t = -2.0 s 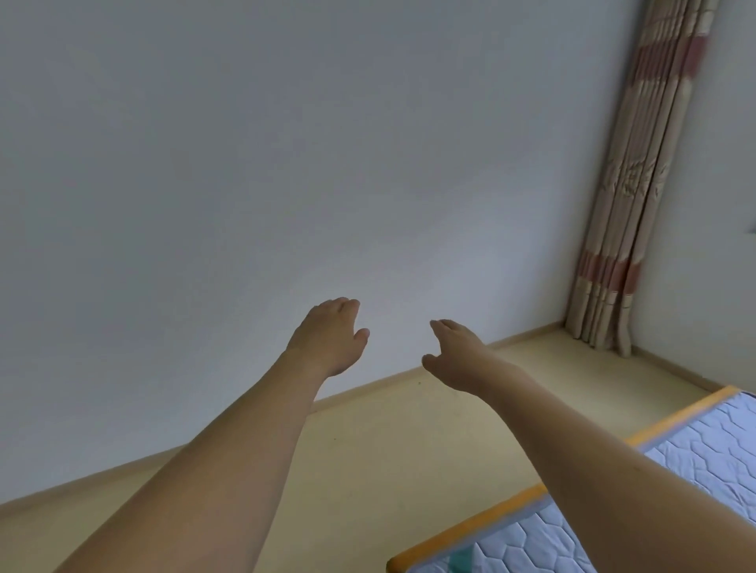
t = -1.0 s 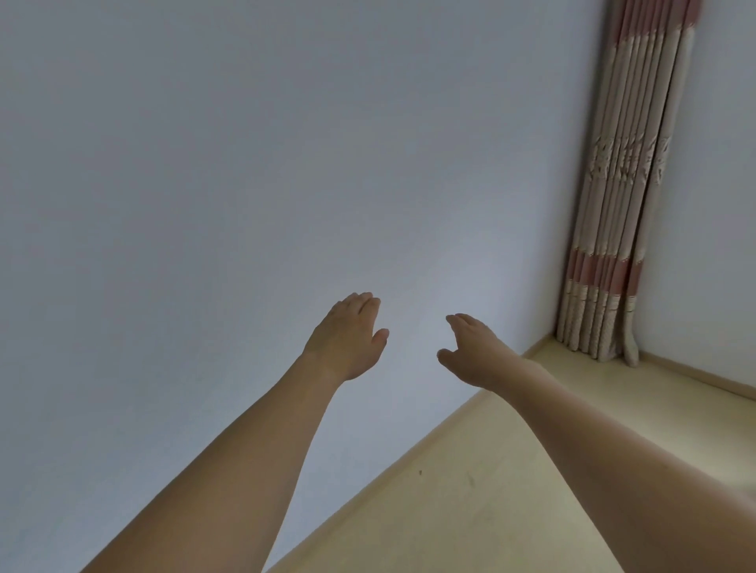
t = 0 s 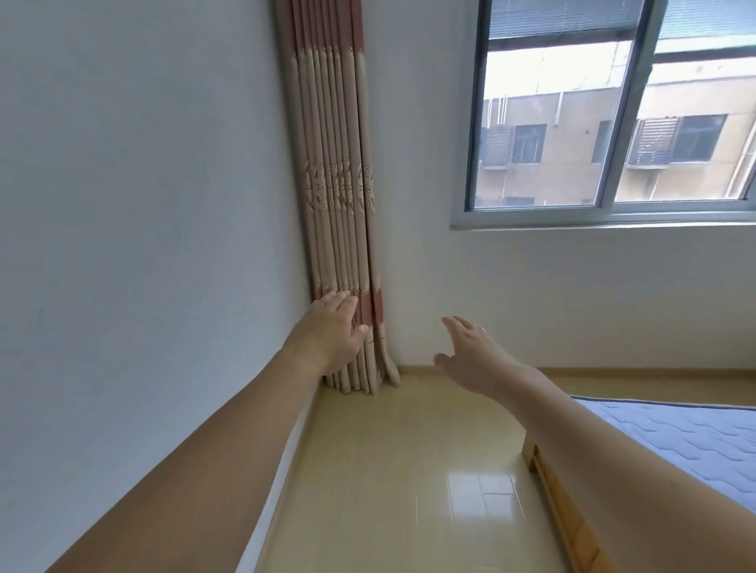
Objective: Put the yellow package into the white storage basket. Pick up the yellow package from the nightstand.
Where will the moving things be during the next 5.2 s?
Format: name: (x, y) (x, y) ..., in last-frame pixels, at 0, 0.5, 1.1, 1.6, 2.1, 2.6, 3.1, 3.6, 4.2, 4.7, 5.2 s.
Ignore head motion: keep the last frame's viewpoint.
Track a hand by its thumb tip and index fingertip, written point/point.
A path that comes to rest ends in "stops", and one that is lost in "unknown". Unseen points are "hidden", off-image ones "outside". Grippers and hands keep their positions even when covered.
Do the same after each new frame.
left hand: (364, 322)/(354, 289) (431, 251)/(425, 234) (501, 215)/(499, 204) (564, 193)/(566, 183) (617, 192)/(622, 185) (721, 197)/(730, 195) outside outside outside outside outside
right hand: (438, 353)/(444, 314) (479, 271)/(486, 253) (526, 227)/(534, 221) (582, 209)/(591, 205) (631, 205)/(645, 200) (744, 211)/outside outside outside outside outside outside

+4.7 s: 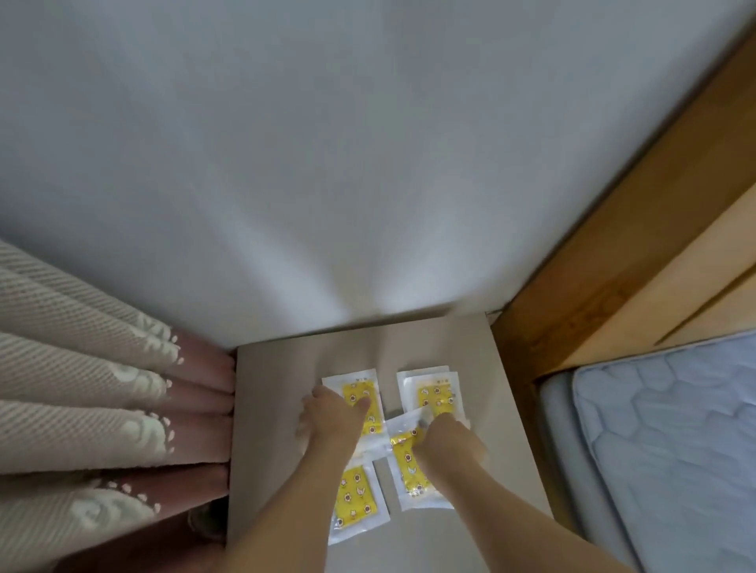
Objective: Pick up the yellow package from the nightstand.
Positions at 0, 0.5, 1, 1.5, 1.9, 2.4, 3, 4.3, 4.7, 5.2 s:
yellow package with white border: (358, 405) (361, 404) (390, 355) outside hidden hidden hidden hidden hidden hidden
yellow package with white border: (413, 455) (416, 451) (502, 394) hidden hidden hidden hidden hidden hidden hidden
left hand: (367, 395)/(322, 396) (353, 397)/(333, 386) (385, 356)/(380, 365) outside unknown
right hand: (430, 437)/(435, 429) (433, 431)/(431, 422) (524, 379)/(525, 390) unknown

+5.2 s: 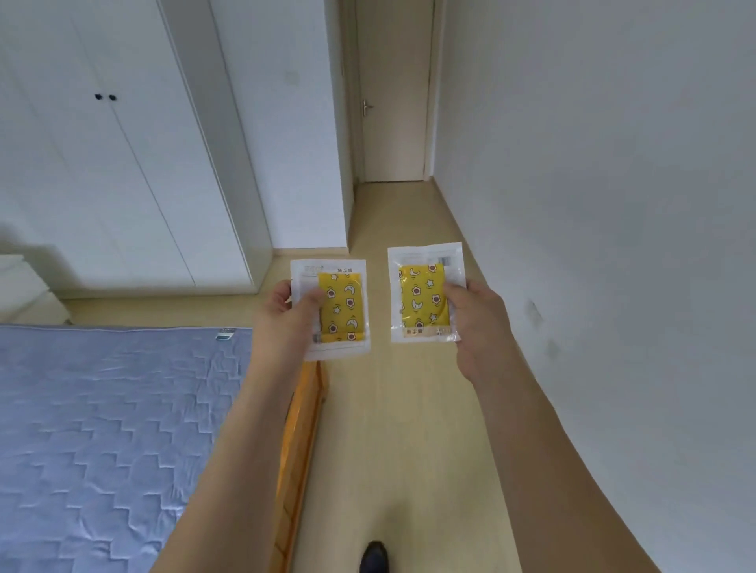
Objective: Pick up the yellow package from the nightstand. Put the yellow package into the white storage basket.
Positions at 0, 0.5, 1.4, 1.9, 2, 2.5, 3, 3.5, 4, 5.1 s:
yellow package with white border: (333, 308) (324, 192) (282, 135) (230, 128) (215, 128) (124, 127) (14, 127) outside outside outside
yellow package with white border: (425, 294) (384, 183) (311, 131) (253, 128) (237, 128) (142, 126) (37, 128) outside outside outside
left hand: (319, 288)/(320, 281) (314, 179)/(313, 175) (276, 132)/(276, 130) (223, 128)/(223, 127) (208, 129)/(207, 129) (112, 131)/(108, 130) (1, 132)/outside outside outside outside
right hand: (445, 286)/(431, 280) (394, 175)/(386, 171) (316, 129)/(312, 127) (259, 127)/(254, 127) (242, 129)/(237, 129) (144, 129)/(140, 130) (40, 132)/(35, 131) outside outside outside

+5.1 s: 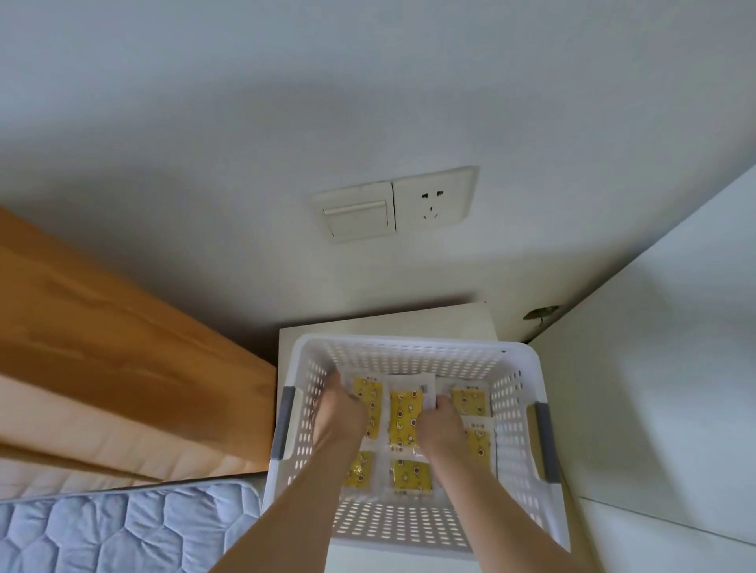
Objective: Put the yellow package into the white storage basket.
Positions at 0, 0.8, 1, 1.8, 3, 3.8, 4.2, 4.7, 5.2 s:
yellow package with white border: (364, 408) (346, 462) (346, 462) hidden hidden hidden hidden hidden hidden
yellow package with white border: (409, 416) (407, 467) (407, 467) hidden hidden hidden hidden hidden hidden
left hand: (348, 401)/(340, 360) (150, 423)/(169, 377) unknown
right hand: (432, 420)/(433, 395) (374, 421)/(382, 343) outside/(158, 431) unknown

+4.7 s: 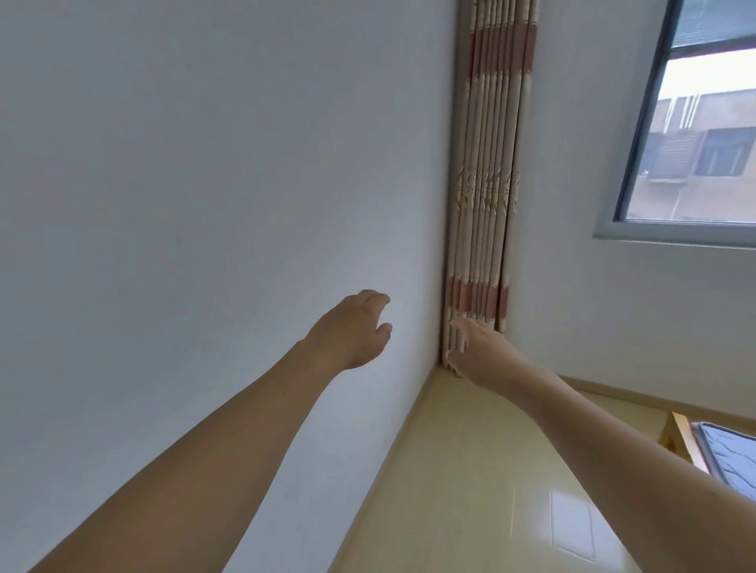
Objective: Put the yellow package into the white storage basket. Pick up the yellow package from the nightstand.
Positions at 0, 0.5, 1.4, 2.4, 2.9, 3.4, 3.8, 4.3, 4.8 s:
left hand: (386, 318)/(387, 292) (488, 260)/(489, 250) (579, 207)/(580, 200) outside outside outside outside outside outside
right hand: (455, 350)/(454, 319) (528, 282)/(532, 267) (610, 220)/(617, 214) outside outside outside outside outside outside

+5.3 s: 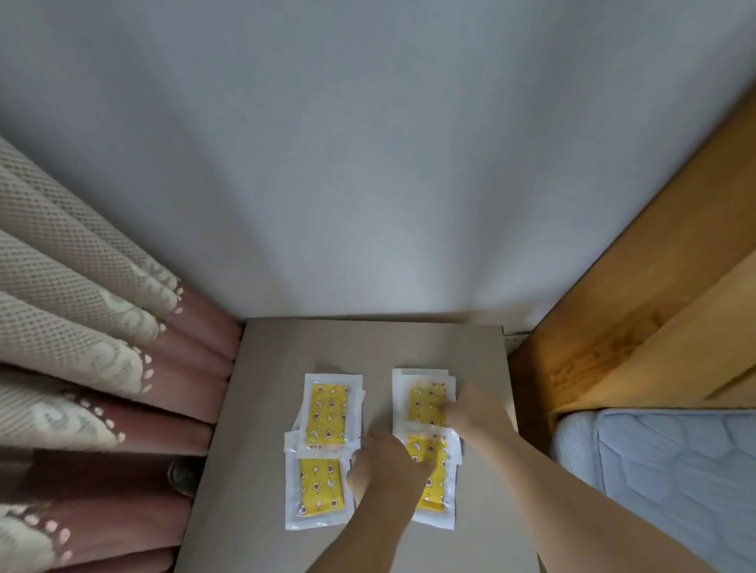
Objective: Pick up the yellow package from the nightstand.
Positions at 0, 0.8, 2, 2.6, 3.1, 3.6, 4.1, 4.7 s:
yellow package with white border: (425, 473) (539, 519) hidden hidden hidden hidden hidden hidden
yellow package with white border: (426, 404) outside hidden hidden hidden hidden hidden hidden
left hand: (437, 453)/(387, 441) (524, 540)/(509, 508) unknown
right hand: (447, 401)/(447, 405) outside unknown

